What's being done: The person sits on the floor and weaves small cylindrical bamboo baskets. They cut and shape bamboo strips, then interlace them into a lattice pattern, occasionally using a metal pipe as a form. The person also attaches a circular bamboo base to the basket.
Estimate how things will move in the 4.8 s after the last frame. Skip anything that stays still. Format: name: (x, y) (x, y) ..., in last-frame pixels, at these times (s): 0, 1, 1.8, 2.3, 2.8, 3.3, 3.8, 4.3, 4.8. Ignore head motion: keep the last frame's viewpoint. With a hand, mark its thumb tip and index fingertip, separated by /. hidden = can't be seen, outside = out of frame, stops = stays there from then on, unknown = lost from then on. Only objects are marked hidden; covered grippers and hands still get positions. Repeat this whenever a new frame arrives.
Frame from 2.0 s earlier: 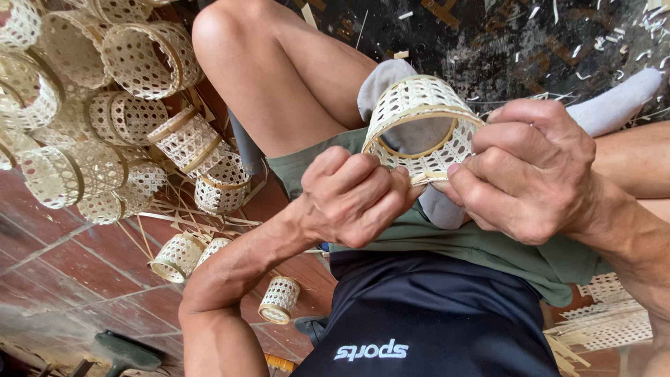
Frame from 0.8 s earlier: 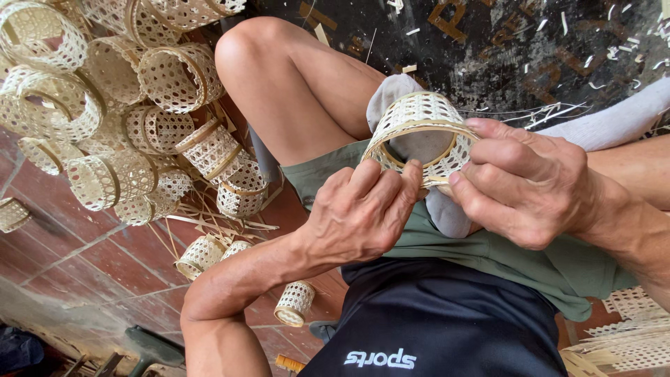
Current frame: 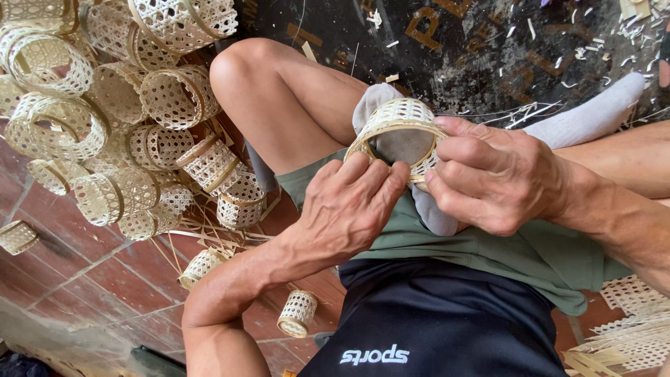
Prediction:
cylindrical bamboo lattice basket: (398, 138) (396, 138) (423, 142) (437, 140) (441, 146) (403, 170) (392, 161) (392, 165) (404, 171)
left hand: (391, 197)/(404, 161) (396, 208)/(406, 186) (391, 192)/(400, 177) (389, 194)/(397, 175) (390, 202)/(384, 176) (390, 217)/(376, 202) (393, 217)/(400, 189) (403, 223)/(410, 208) (407, 222)/(397, 203)
right hand: (444, 184)/(434, 173) (441, 199)/(436, 189) (429, 202)/(445, 197) (441, 201)/(456, 199) (445, 211)/(430, 196) (483, 184)/(470, 173) (440, 190)/(431, 175) (440, 216)/(429, 183) (462, 204)/(442, 187)

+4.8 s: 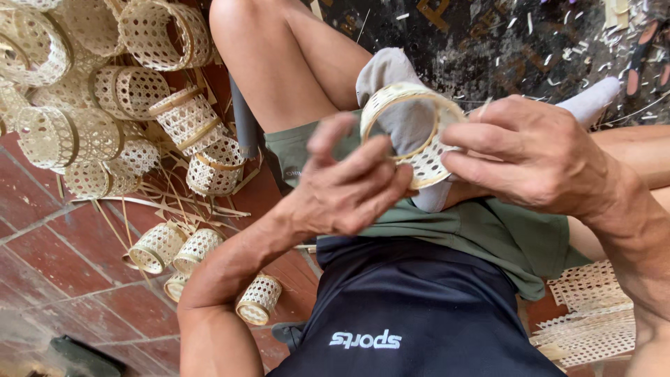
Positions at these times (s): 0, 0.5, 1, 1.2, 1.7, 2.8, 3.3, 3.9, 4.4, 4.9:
cylindrical bamboo lattice basket: (411, 134) (414, 140) (422, 141) (419, 144) (418, 144) (436, 40) outside outside outside outside
left hand: (406, 188)/(403, 164) (397, 185)/(387, 162) (384, 172)/(379, 139) (379, 172)/(373, 141) (380, 164)/(376, 119) (422, 92)/outside (395, 23)/outside (422, 4)/outside (412, 5)/outside outside
right hand: (463, 172)/(450, 150) (440, 179)/(447, 163) (464, 150)/(477, 116) (463, 161)/(476, 121) (447, 180)/(470, 105) (515, 95)/(520, 43) (506, 1)/outside outside outside outside

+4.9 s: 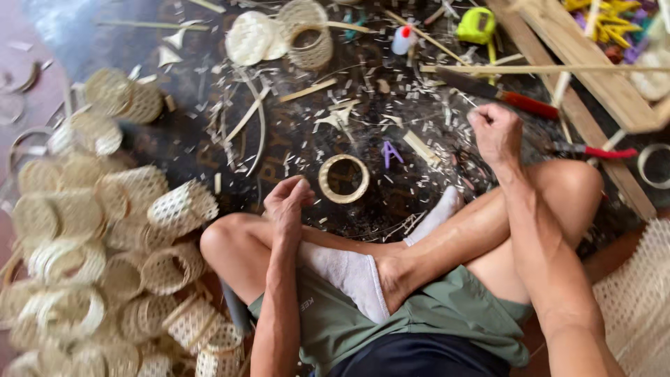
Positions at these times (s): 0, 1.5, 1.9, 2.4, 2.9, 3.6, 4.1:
cylindrical bamboo lattice basket: (343, 178) (343, 178) (343, 178) (343, 178) (345, 168) stops
right hand: (473, 114)/(474, 112) (442, 122)/(442, 120) (367, 169)/(361, 156) (360, 166)/(359, 167) (363, 157)/(368, 160) (355, 165)/(352, 145) (356, 159)/(353, 153)

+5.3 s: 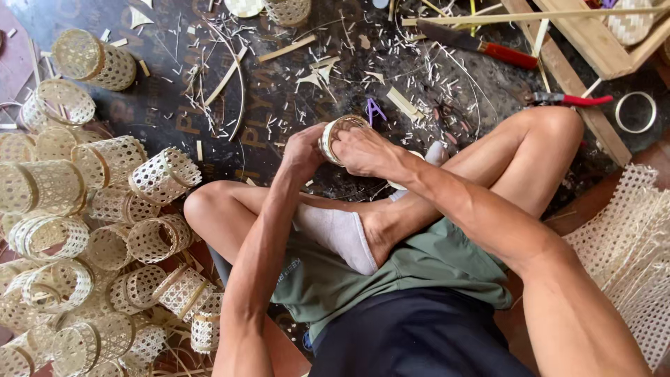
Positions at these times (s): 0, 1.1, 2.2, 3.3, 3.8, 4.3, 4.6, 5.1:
cylindrical bamboo lattice basket: (341, 138) (336, 158) (332, 162) (336, 157) (336, 170) (331, 165) (332, 162) (336, 153)
left hand: (321, 127)/(334, 123) (319, 135)/(327, 132) (315, 136)/(325, 136) (309, 143)/(317, 140) (313, 148)/(319, 145) (315, 142)/(321, 139) (314, 139)/(323, 141) (313, 139)/(318, 137)
right hand: (345, 152)/(337, 145) (334, 168)/(331, 163) (340, 174)/(328, 168) (336, 181)/(334, 176) (336, 183)/(333, 176) (337, 189)/(333, 184) (333, 181)/(327, 174) (329, 173)/(329, 172)

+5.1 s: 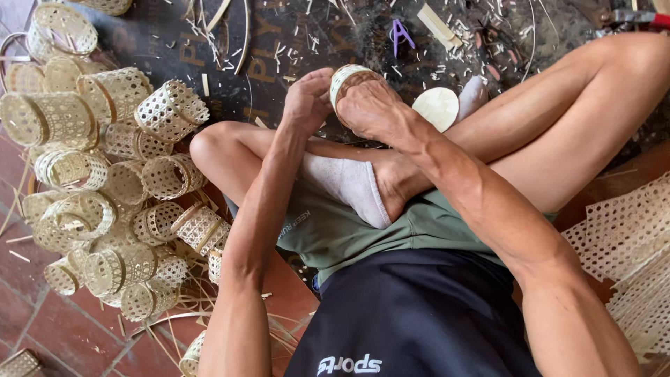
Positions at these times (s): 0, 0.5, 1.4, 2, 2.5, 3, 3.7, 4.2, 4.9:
cylindrical bamboo lattice basket: (356, 90) (363, 107) (356, 85) (361, 99) (355, 99) (362, 82) (386, 94) (364, 81) (340, 51)
round woven bamboo base: hidden hidden (350, 82) (355, 95) (355, 87) (354, 78) (385, 91) (365, 75) (341, 55)
left hand: (329, 72)/(336, 70) (341, 82)/(342, 88) (322, 67)/(329, 60) (331, 78)/(340, 79) (332, 79)/(340, 78) (325, 61)/(334, 54) (371, 145)/(350, 69) (340, 96)/(310, 60) (347, 100)/(312, 49)
right hand: (347, 114)/(346, 113) (352, 121)/(355, 112) (392, 67)/(376, 58) (365, 115)/(358, 108) (352, 114)/(352, 111) (393, 79)/(394, 56) (414, 101)/(432, 76) (397, 69)/(401, 48) (456, 100)/(464, 72)

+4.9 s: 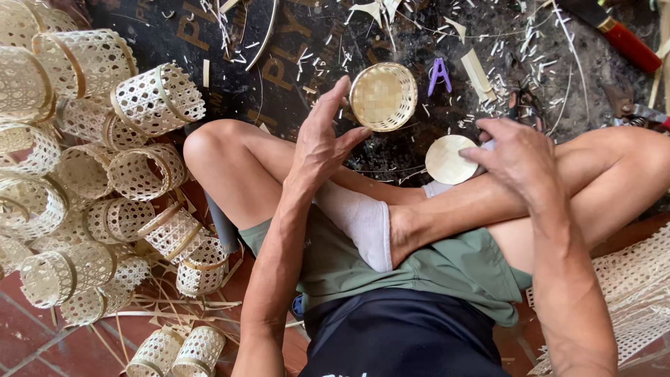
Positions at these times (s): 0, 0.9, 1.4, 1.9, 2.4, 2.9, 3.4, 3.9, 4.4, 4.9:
round woven bamboo base: (451, 159) (465, 40) stops
thin bamboo strip: hidden (322, 36) (397, 177) (321, 180) (278, 153) (259, 168) (255, 180) (263, 182) (297, 189) hidden
red-handled pruning shears: (644, 113) (644, 113) (644, 113) (644, 113) (584, 138) (508, 170) (409, 212) (410, 223) (657, 204) (612, 255)
left hand: (369, 134)/(345, 75) (290, 114)/(291, 109) (370, 194)/(371, 172) (361, 190)/(361, 181) (360, 151)/(360, 143) (348, 164)/(350, 153) (341, 195)/(341, 184) (349, 206)/(345, 197) (355, 199)/(359, 186) (322, 139)/(327, 118)
right hand: (469, 151)/(482, 124) (544, 38)/(536, 34) (461, 144)/(455, 124) (580, 85)/(582, 79) (613, 137)/(636, 106) unknown

